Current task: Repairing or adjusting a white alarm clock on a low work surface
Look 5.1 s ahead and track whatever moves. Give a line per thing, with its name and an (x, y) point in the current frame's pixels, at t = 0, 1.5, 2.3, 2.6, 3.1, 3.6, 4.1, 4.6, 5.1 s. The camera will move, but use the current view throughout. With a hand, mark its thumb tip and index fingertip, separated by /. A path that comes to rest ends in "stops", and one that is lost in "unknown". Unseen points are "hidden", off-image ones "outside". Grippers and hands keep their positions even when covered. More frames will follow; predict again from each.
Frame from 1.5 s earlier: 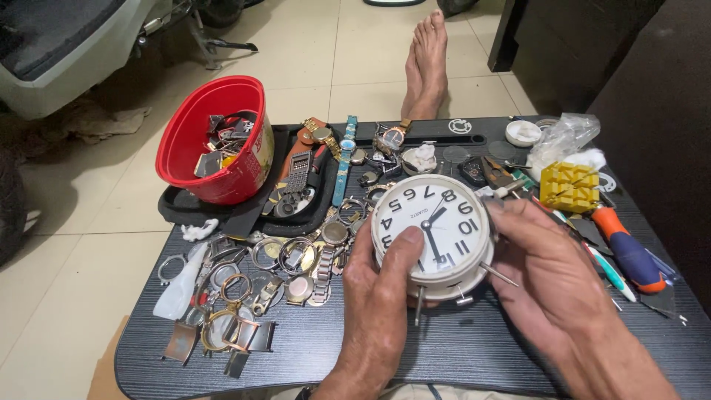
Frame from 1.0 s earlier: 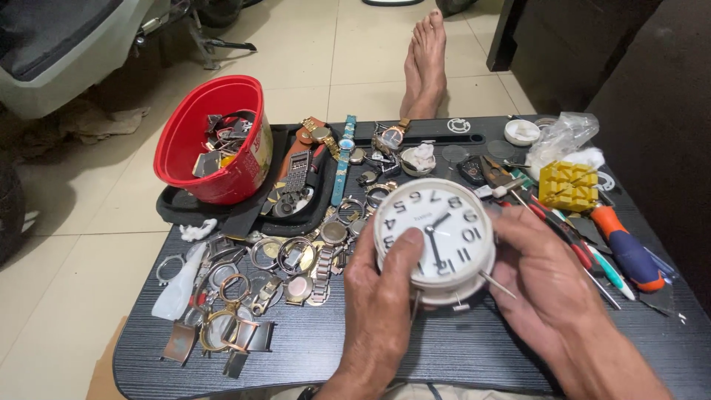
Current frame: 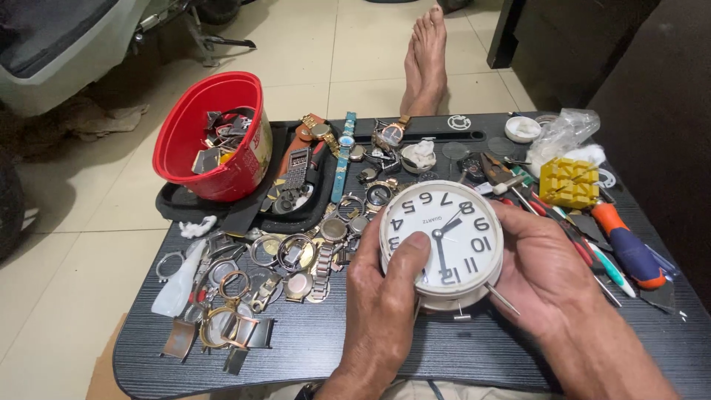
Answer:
white alarm clock: (440, 238) (440, 236) (419, 223) (418, 221) (416, 217) (416, 218) (419, 220) (418, 220) (409, 218)
left hand: (417, 246)/(401, 206) (419, 245)/(400, 205) (396, 231)/(386, 203) (399, 232)/(375, 203) (404, 233)/(372, 207) (398, 225)/(382, 209) (402, 229)/(378, 214) (402, 230)/(382, 218) (391, 226)/(382, 216)
right hand: (485, 208)/(454, 206) (496, 196)/(459, 198) (484, 223)/(458, 211) (481, 208)/(475, 210) (484, 207)/(474, 206) (492, 240)/(484, 230) (484, 211)/(475, 196) (479, 214)/(483, 206) (478, 247)/(475, 245)

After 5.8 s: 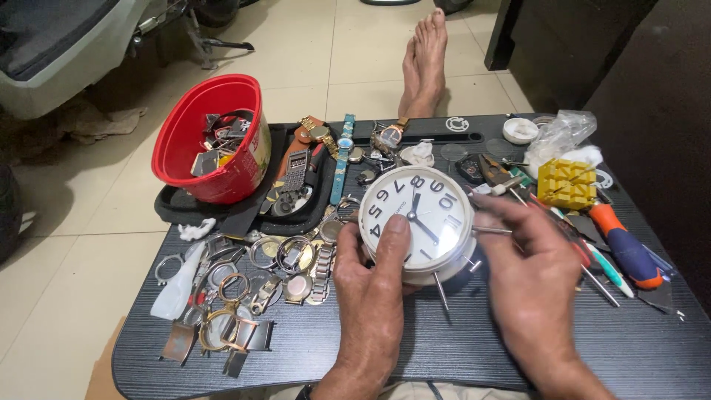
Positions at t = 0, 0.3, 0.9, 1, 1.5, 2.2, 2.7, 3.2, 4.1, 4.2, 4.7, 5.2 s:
white alarm clock: (417, 221) (410, 220) (412, 219) (417, 222) (424, 225) (426, 233) stops
small dark gray sheet: hidden hidden hidden hidden hidden (494, 224) (494, 218) (491, 215) (487, 214) (487, 214) (485, 214) (502, 183)
left hand: (399, 228)/(383, 217) (390, 226)/(383, 219) (388, 227)/(380, 218) (395, 229)/(380, 218) (403, 232)/(382, 215) (404, 240)/(392, 215) (405, 241)/(386, 217) (404, 241)/(380, 214) (407, 242)/(382, 217) (407, 243)/(385, 219) (400, 239)/(376, 217) (409, 240)/(378, 217)
right hand: (488, 233)/(487, 201) (476, 266)/(469, 238) (493, 235)/(474, 207) (494, 223)/(475, 212) (487, 213)/(479, 204) (501, 227)/(494, 207) (490, 223)/(493, 202) (495, 218)/(500, 185) (492, 211)/(497, 190) (488, 216)/(491, 193) (488, 203)/(494, 194) (533, 164)/(524, 148)

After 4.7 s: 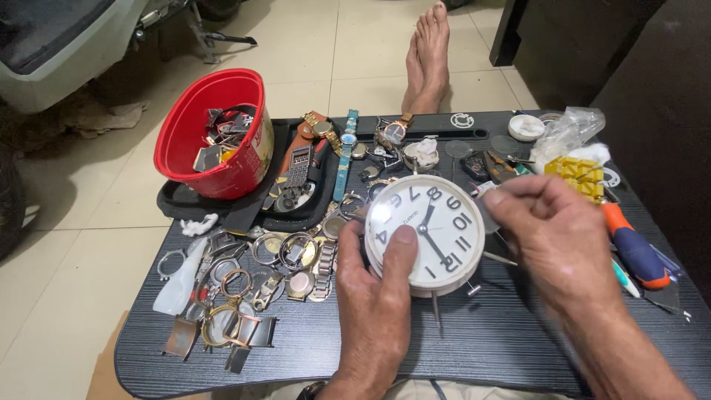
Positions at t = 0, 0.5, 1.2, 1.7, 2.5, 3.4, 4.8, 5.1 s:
white alarm clock: (424, 232) (430, 233) (428, 231) (426, 229) (423, 228) (411, 224) (439, 247) (420, 232)
small dark gray sheet: (489, 212) (507, 182) (532, 137) (491, 225) hidden hidden hidden hidden
left hand: (403, 238)/(379, 216) (412, 239)/(381, 216) (410, 237)/(379, 213) (403, 234)/(379, 212) (397, 234)/(381, 212) (385, 232)/(368, 214) (403, 237)/(402, 218) (383, 227)/(393, 213)
right hand: (492, 202)/(498, 192) (538, 162)/(529, 146) (564, 128)/(555, 127) (505, 212)/(483, 211) (485, 221)/(476, 213) (493, 215)/(489, 211) (488, 208)/(465, 200) (489, 241)/(462, 216)

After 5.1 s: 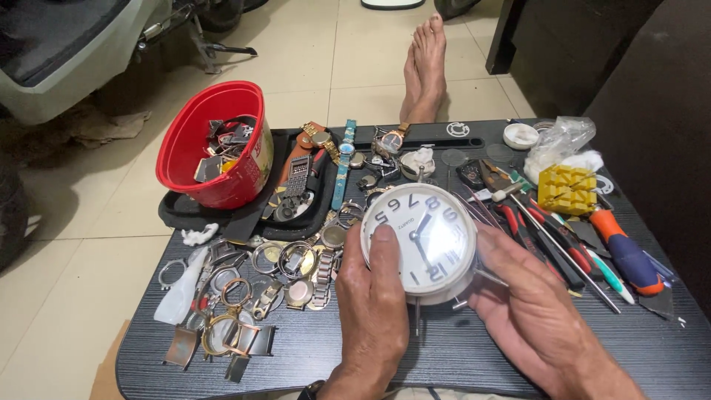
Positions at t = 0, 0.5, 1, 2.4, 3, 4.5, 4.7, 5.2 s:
white alarm clock: (419, 240) (418, 238) (416, 237) (425, 238) (420, 241) (444, 268) (432, 258) (434, 260)
left hand: (382, 236)/(392, 222) (378, 234)/(390, 231) (379, 237)/(384, 229) (400, 239)/(378, 223) (381, 237)/(387, 223) (408, 255)/(413, 227) (394, 246)/(399, 223) (396, 249)/(401, 222)
right hand: (486, 249)/(460, 224) (485, 239)/(457, 219) (487, 228)/(476, 227) (481, 215)/(467, 210) (487, 227)/(475, 229) (481, 225)/(458, 209) (490, 236)/(467, 211) (494, 240)/(471, 216)

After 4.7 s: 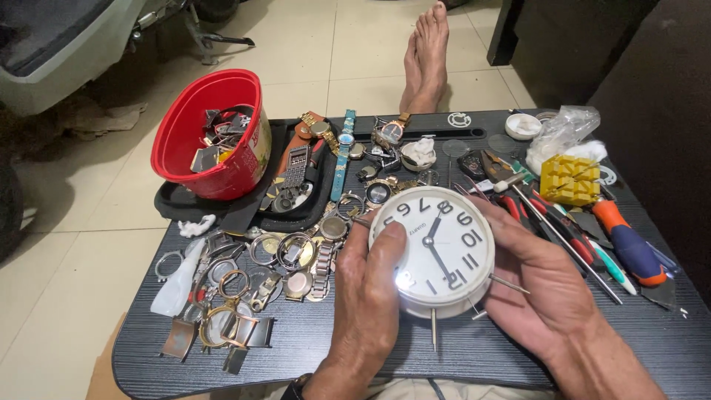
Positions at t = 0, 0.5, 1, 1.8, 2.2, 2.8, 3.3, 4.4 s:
white alarm clock: (431, 248) (433, 250) (436, 252) (451, 267) (449, 267) (445, 264) (442, 262) (423, 239)
left hand: (393, 235)/(398, 212) (395, 238)/(400, 212) (396, 239)/(405, 214) (416, 252)/(418, 219) (413, 251)/(418, 219) (409, 247)/(415, 219) (405, 244)/(416, 218) (380, 226)/(393, 221)
right hand: (491, 226)/(467, 201) (494, 229)/(472, 206) (493, 221)/(470, 208) (490, 213)/(461, 209) (484, 226)/(472, 202) (489, 226)/(471, 208) (501, 234)/(476, 215) (488, 237)/(459, 202)

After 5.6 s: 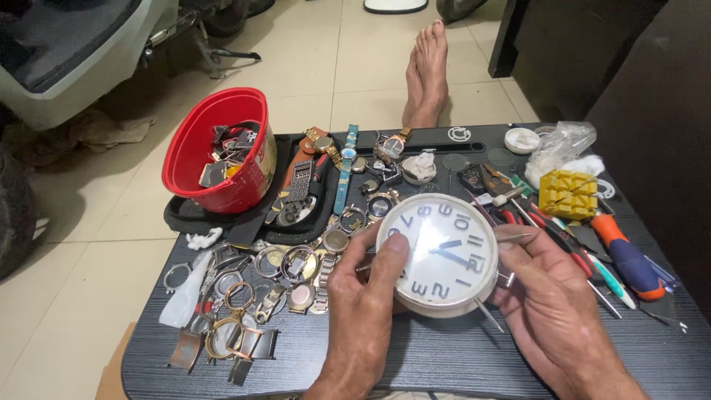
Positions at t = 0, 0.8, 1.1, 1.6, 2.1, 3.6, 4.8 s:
white alarm clock: (437, 252) (421, 234) (425, 237) (427, 237) (422, 233) (403, 227) (415, 230)
left hand: (400, 249)/(393, 225) (404, 243)/(379, 222) (414, 253)/(378, 217) (422, 255)/(378, 226) (420, 251)/(377, 217) (399, 240)/(370, 220) (416, 247)/(389, 235)
right hand: (509, 248)/(492, 230) (503, 250)/(492, 240) (495, 242)/(492, 237) (493, 237)/(489, 232) (492, 241)/(488, 231) (465, 241)/(458, 229) (478, 242)/(472, 242)

